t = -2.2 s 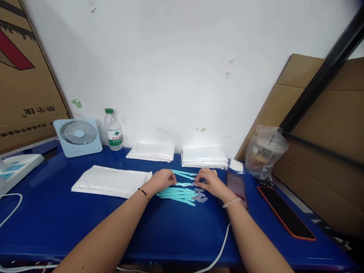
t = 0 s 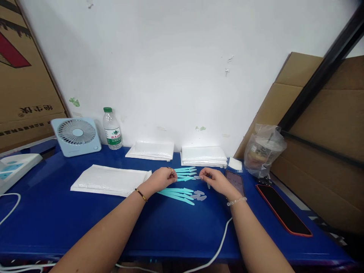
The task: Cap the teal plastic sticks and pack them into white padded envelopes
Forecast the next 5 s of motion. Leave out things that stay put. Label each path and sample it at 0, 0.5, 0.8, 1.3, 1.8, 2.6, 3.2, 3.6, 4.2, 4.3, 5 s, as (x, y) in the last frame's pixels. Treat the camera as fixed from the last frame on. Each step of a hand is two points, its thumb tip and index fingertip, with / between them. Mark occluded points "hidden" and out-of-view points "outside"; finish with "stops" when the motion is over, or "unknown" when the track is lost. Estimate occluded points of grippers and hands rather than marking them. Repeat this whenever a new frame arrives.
left hand: (177, 179)/(176, 182) (179, 179)/(177, 181) (180, 182)/(179, 175) (178, 182)/(176, 183) (179, 180)/(176, 181) (181, 177)/(177, 178) (182, 177)/(179, 178) (180, 178)/(179, 176) (178, 177)/(177, 177) (179, 176)/(177, 177) (180, 177)/(180, 169)
right hand: (201, 176)/(201, 179) (196, 179)/(196, 179) (206, 175)/(202, 174) (202, 179)/(202, 182) (196, 179)/(195, 180) (198, 173)/(196, 170) (194, 171)/(197, 178) (198, 175)/(198, 176) (200, 175)/(198, 174) (200, 173)/(199, 173) (196, 173)/(196, 173)

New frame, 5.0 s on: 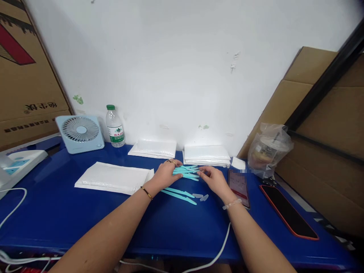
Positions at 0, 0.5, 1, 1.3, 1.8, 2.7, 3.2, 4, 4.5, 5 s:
bunch of teal plastic sticks: (186, 173) (186, 173) (186, 173) (186, 173) (186, 173) (186, 173) (191, 180) (192, 198) (184, 255) hidden
left hand: (182, 176)/(182, 167) (181, 188)/(180, 188) (186, 183)/(185, 178) (186, 182)/(183, 165) (182, 201)/(179, 196) (181, 197)/(180, 196) (187, 194)/(187, 173) (192, 188)/(190, 181) (198, 194)/(191, 202) (201, 268)/outside
right hand: (199, 172)/(198, 172) (196, 190)/(197, 191) (198, 186)/(196, 184) (207, 203)/(205, 199) (205, 207)/(206, 204) (203, 200)/(202, 200) (194, 198)/(191, 174) (197, 188)/(191, 183) (175, 187)/(173, 184) (202, 268)/outside

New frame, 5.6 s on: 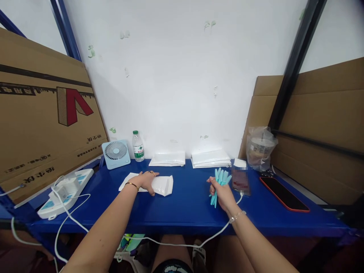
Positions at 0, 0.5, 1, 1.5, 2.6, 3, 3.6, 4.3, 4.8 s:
white padded envelope: (146, 184) (181, 178) (181, 182) (177, 180) (193, 205) (194, 206) (195, 208) (169, 156) (170, 155)
white padded envelope: (210, 156) (210, 156) (210, 156) (210, 156) (210, 156) (210, 156) (210, 156) (210, 156) (203, 152)
bunch of teal plastic sticks: (219, 186) (213, 160) (192, 152) (180, 152) hidden hidden hidden hidden hidden
left hand: (152, 196)/(160, 175) (187, 185)/(189, 170) (190, 175)/(187, 160) (183, 177)/(180, 157) (186, 223)/(186, 223) (191, 237)/(195, 231) (190, 233)/(193, 231) (160, 196)/(158, 190) (163, 194)/(159, 188)
right hand: (212, 176)/(209, 180) (210, 149)/(208, 159) (183, 150)/(184, 156) (168, 145)/(172, 152) (202, 230)/(197, 221) (202, 233)/(195, 229) (204, 234)/(200, 232) (185, 154)/(186, 154) (215, 153)/(214, 153)

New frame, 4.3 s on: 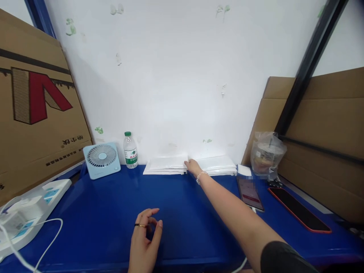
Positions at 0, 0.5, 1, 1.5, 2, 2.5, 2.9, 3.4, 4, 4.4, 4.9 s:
white padded envelope: (215, 162) (213, 162) (195, 204) (197, 174) (160, 165) (148, 191) (140, 198) stops
bunch of teal plastic sticks: hidden hidden hidden hidden (209, 189) (204, 201) (205, 209) stops
left hand: (161, 221)/(158, 211) (165, 219)/(159, 208) (174, 196)/(181, 181) (213, 170)/(203, 156) (164, 159)/(156, 146) (172, 191)/(168, 173) (187, 190)/(186, 188) (190, 187)/(190, 186) (196, 191)/(194, 192) (200, 196)/(197, 195) (204, 198)/(199, 195)
right hand: (187, 161)/(187, 160) (222, 160)/(220, 160) (210, 196)/(207, 195) (209, 189)/(205, 191) (217, 181)/(219, 189) (214, 183)/(215, 193) (207, 189)/(210, 195) (213, 188)/(212, 189) (215, 191)/(215, 190) (208, 196)/(209, 194) (215, 196)/(214, 194)

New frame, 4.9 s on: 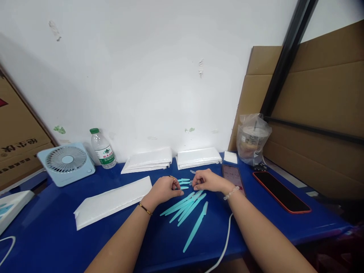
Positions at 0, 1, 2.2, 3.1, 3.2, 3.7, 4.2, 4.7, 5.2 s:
bunch of teal plastic sticks: (185, 206) (185, 206) (185, 206) (185, 206) (185, 206) (185, 206) (185, 206) (185, 206) (180, 190)
left hand: (183, 194)/(178, 190) (184, 192)/(180, 196) (187, 197)/(183, 199) (180, 193)/(178, 192) (182, 192)/(179, 192) (182, 189)/(180, 197) (173, 177)/(172, 177) (177, 180)/(176, 179) (181, 201)/(179, 182)
right hand: (194, 190)/(194, 187) (196, 189)/(198, 188) (198, 194)/(200, 193) (201, 191)/(200, 187) (206, 204)/(201, 197) (198, 186)/(199, 186) (195, 170)/(195, 172) (190, 174)/(189, 177) (195, 169)/(194, 169)

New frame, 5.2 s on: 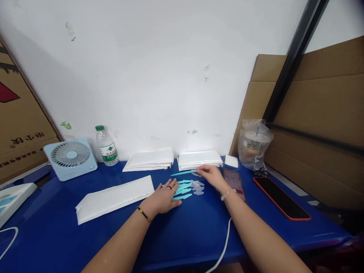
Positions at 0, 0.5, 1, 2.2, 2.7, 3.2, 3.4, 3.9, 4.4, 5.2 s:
bunch of teal plastic sticks: (181, 190) (175, 203) stops
left hand: (182, 201)/(180, 182) (181, 195)/(180, 194) (174, 192)/(173, 194) (179, 191)/(176, 187) (179, 196)/(177, 198) (177, 188)/(173, 191) (177, 188)/(172, 192) (180, 186)/(177, 186) (183, 198)/(180, 199) (181, 182)/(178, 184)
right hand: (197, 171)/(195, 171) (197, 175)/(196, 175) (200, 181)/(199, 182) (196, 181)/(194, 181) (195, 190)/(195, 189) (195, 184)/(195, 183) (195, 184)/(194, 184) (191, 184)/(190, 185) (198, 186)/(199, 186) (190, 176)/(188, 176)

